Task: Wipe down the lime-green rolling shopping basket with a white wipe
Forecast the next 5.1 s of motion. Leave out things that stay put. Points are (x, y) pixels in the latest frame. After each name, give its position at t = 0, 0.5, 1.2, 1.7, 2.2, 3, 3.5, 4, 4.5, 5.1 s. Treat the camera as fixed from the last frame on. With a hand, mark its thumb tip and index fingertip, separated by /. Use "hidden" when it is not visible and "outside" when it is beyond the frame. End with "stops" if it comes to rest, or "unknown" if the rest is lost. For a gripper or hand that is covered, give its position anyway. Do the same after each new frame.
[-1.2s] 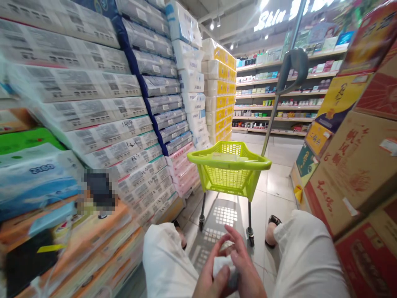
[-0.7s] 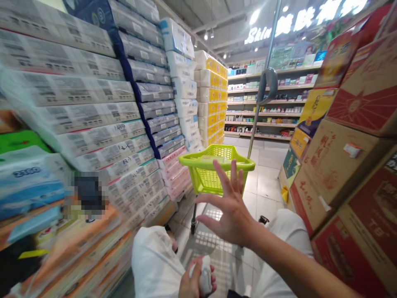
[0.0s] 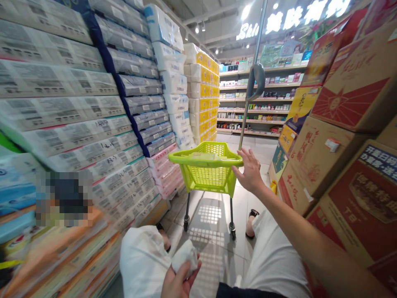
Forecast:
lime-green rolling shopping basket: (208, 169) (205, 171) (205, 186) (195, 190) (188, 193) (189, 189) (187, 189) (188, 191) (191, 191) (195, 191)
white wipe: (184, 257) (193, 218) (238, 192) (207, 199) (184, 205) (194, 200) (191, 206) (188, 209) (184, 212) (193, 207)
left hand: (193, 259)/(187, 251) (199, 222)/(194, 216) (204, 219)/(195, 203) (174, 216)/(173, 206) (154, 244)/(136, 240) (173, 189)/(171, 184) (176, 196)/(170, 195) (175, 200)/(166, 198) (173, 199)/(164, 200) (164, 193)/(162, 187)
right hand: (234, 166)/(235, 152) (221, 176)/(220, 166) (240, 198)/(240, 189) (214, 209)/(200, 195) (195, 212)/(181, 202) (202, 210)/(190, 196) (200, 215)/(185, 204) (197, 219)/(183, 209) (195, 220)/(180, 210) (200, 216)/(186, 206)

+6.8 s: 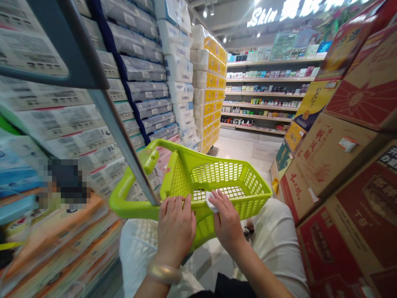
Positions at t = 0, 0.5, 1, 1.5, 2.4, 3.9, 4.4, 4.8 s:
white wipe: (212, 201) (213, 199) (215, 198) (216, 199) (220, 199) (222, 199) (223, 198) (217, 198)
right hand: (217, 211)/(206, 199) (220, 210)/(209, 193) (221, 209)/(210, 192) (223, 210)/(211, 193) (226, 209)/(213, 193) (228, 209)/(217, 193) (230, 208)/(219, 192) (225, 210)/(213, 194)

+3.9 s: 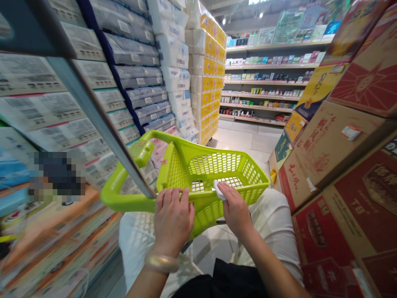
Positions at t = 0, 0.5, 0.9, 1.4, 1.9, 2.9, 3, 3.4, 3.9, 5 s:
lime-green rolling shopping basket: (197, 180) (197, 181) (196, 180) (196, 178) (195, 177) (192, 179) stops
white wipe: (220, 190) (221, 189) (215, 189) (214, 188) (221, 189) (230, 190) (226, 190) (230, 190) (234, 189) (220, 192)
left hand: (190, 202)/(188, 190) (189, 202)/(188, 191) (188, 201)/(187, 191) (184, 196)/(183, 188) (208, 203)/(209, 184) (205, 207)/(205, 190) (204, 207)/(204, 190) stops
right hand: (226, 199)/(214, 184) (228, 199)/(217, 183) (223, 200)/(210, 185) (222, 198)/(209, 184) (228, 199)/(216, 184) (235, 199)/(224, 184) (230, 200)/(220, 185) (235, 200)/(225, 185) (238, 199)/(228, 184) (229, 202)/(216, 187)

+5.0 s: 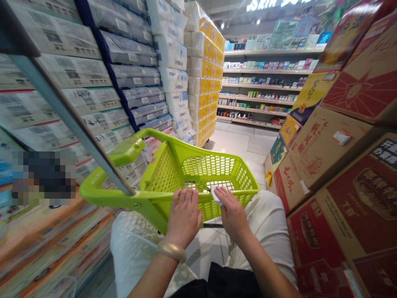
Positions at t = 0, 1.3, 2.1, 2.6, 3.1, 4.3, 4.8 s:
white wipe: (216, 195) (226, 192) (223, 194) (227, 195) (225, 196) (243, 194) (243, 195)
left hand: (199, 208)/(198, 192) (198, 208)/(197, 192) (211, 210)/(212, 190) (210, 214)/(211, 193) stops
right hand: (225, 205)/(213, 190) (232, 203)/(221, 188) (232, 206)/(220, 192) (235, 207)/(223, 192) (233, 208)/(221, 193) (248, 204)/(240, 190) (249, 206)/(240, 191)

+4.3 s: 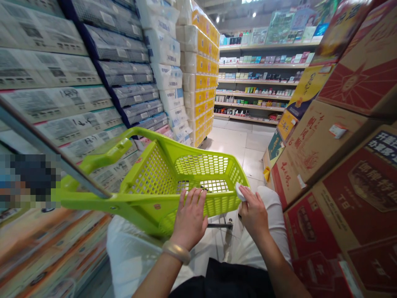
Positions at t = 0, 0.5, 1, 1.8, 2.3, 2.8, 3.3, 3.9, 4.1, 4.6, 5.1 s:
lime-green rolling shopping basket: (176, 180) (175, 181) (175, 180) (177, 180) (184, 173) (190, 172) (196, 169) (203, 169) stops
white wipe: (239, 191) (240, 192) (235, 193) (245, 191) (242, 191) (242, 199) (242, 203) (219, 210) (215, 217) (209, 216) (212, 215)
left hand: (207, 214)/(207, 192) (208, 214)/(208, 192) (207, 214)/(208, 192) (206, 212)/(209, 192) (199, 202)/(205, 187) (194, 200)/(202, 187) (195, 195)/(203, 182) (215, 222)/(219, 195) (213, 222)/(217, 199) (204, 214)/(212, 198) (207, 220)/(211, 203)
right hand: (245, 201)/(236, 187) (246, 202)/(237, 188) (241, 203)/(231, 189) (250, 197)/(242, 187) (247, 196)/(239, 189) (247, 203)/(239, 195) (248, 208)/(240, 199) (228, 221)/(215, 206) (226, 223)/(211, 211) (220, 223)/(205, 213) (223, 223)/(209, 213)

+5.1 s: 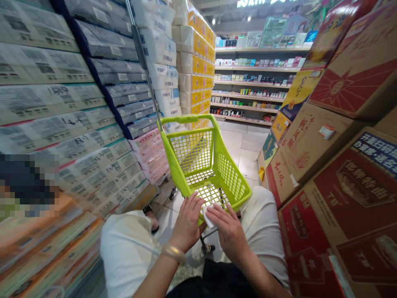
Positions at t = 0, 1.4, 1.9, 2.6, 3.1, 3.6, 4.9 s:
white wipe: (208, 215) (209, 215) (212, 213) (236, 202) (230, 203) (227, 204) (230, 203)
left hand: (203, 221)/(207, 203) (200, 222)/(203, 204) (199, 221)/(202, 203) (199, 221)/(202, 203) (198, 221)/(202, 203) (199, 220)/(202, 203) (192, 220)/(197, 203)
right hand: (219, 223)/(205, 214) (220, 223)/(205, 214) (224, 222)/(208, 213) (243, 213)/(231, 199) (238, 214)/(227, 201) (235, 214)/(223, 203) (239, 209)/(227, 202)

